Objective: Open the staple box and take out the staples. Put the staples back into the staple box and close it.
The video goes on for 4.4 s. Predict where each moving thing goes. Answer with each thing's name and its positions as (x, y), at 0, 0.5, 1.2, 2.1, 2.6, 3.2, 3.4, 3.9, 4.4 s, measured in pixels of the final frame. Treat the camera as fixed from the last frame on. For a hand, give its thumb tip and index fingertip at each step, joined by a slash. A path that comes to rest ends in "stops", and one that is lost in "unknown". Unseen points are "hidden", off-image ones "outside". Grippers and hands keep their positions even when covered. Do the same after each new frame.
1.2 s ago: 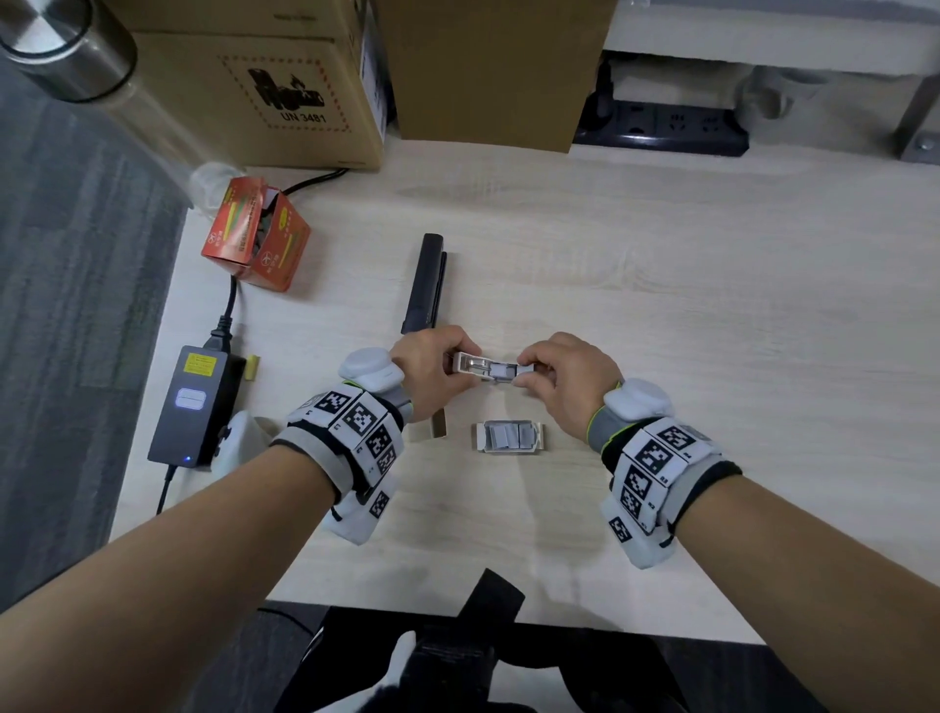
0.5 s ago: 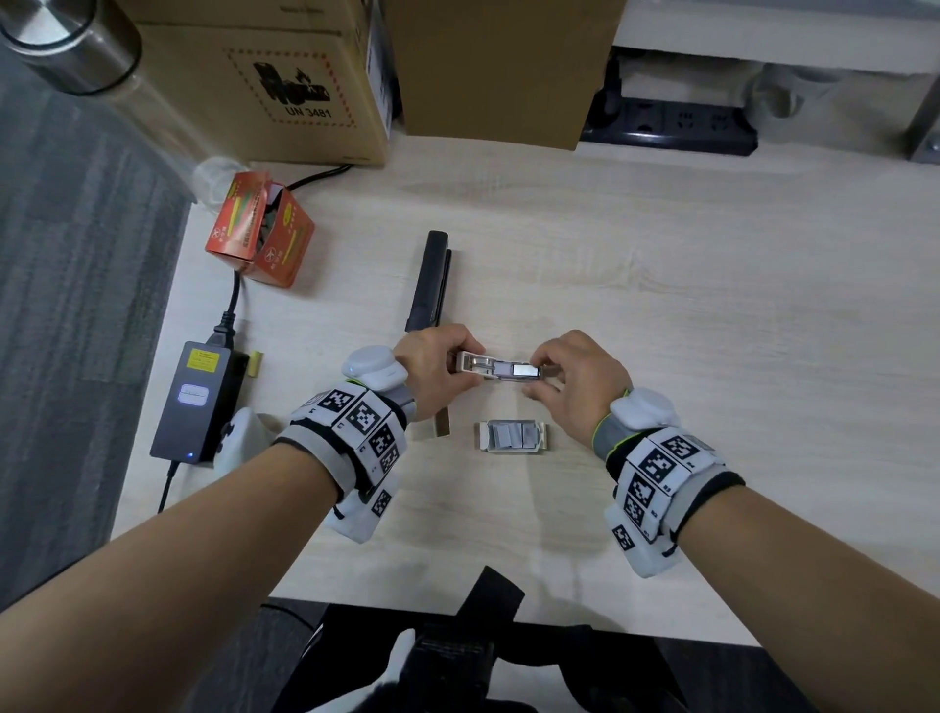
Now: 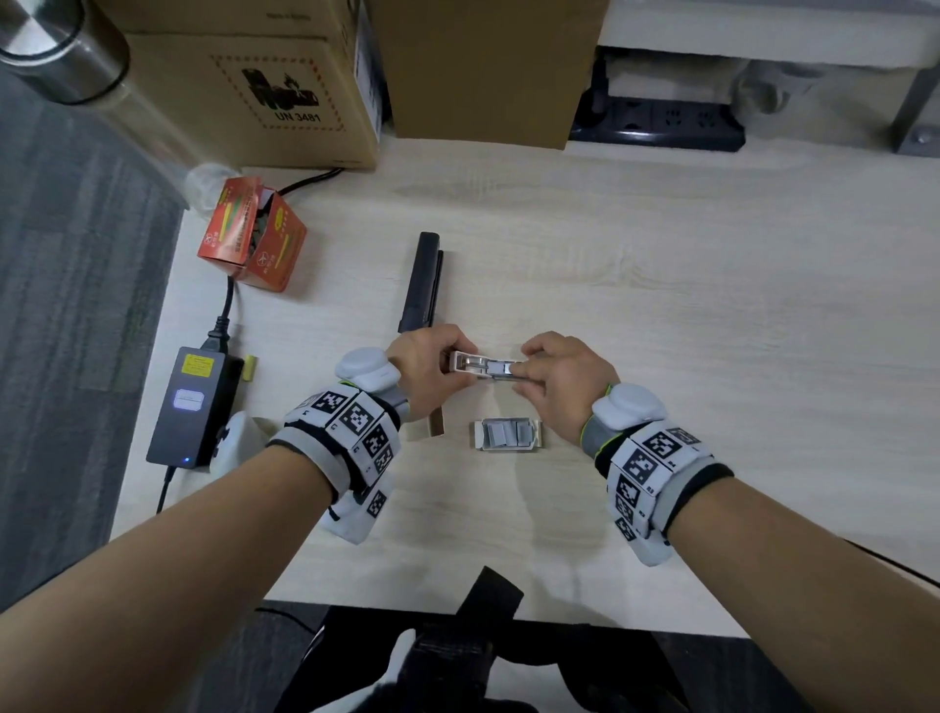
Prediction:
small blue dotted stapler: (486, 366) (494, 368) (512, 369) (522, 318) (503, 301) stops
staple box cardboard sleeve: (436, 422) (436, 422) (436, 422) (436, 422) (436, 422) (434, 417) (442, 415) (466, 423) (487, 435)
left hand: (476, 376)/(475, 361) (478, 375)/(475, 363) (524, 382)/(517, 358) (515, 298)/(531, 304) (481, 308)/(522, 274) (454, 441)/(448, 398) (457, 436)/(453, 404) (483, 442)/(481, 396) (504, 457)/(504, 414)
right hand: (517, 383)/(509, 371) (537, 376)/(534, 352) (536, 374)/(522, 364) (554, 388)/(555, 361) (543, 408)/(552, 386) (517, 451)/(521, 420) (523, 439)/(526, 414) (529, 437)/(527, 413) (513, 449)/(509, 418)

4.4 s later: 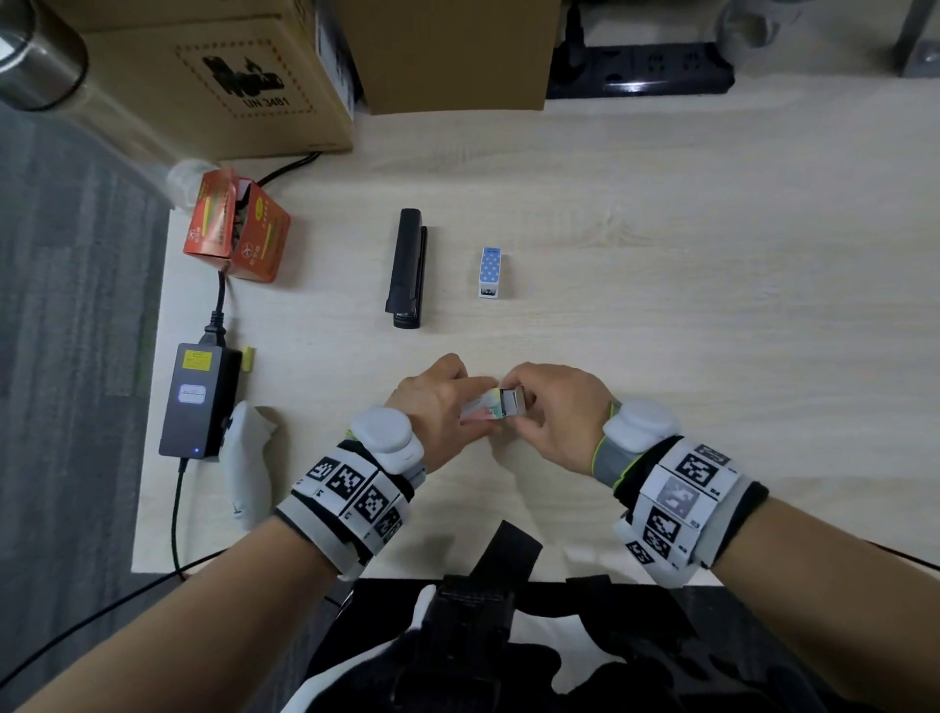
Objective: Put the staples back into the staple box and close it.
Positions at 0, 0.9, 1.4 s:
staple box cardboard sleeve: (482, 406) (498, 395) (507, 388)
left hand: (500, 426)/(497, 384) (522, 415)/(514, 380) (511, 405)/(506, 363)
right hand: (507, 417)/(502, 387) (508, 390)/(518, 395) (511, 405)/(520, 380)

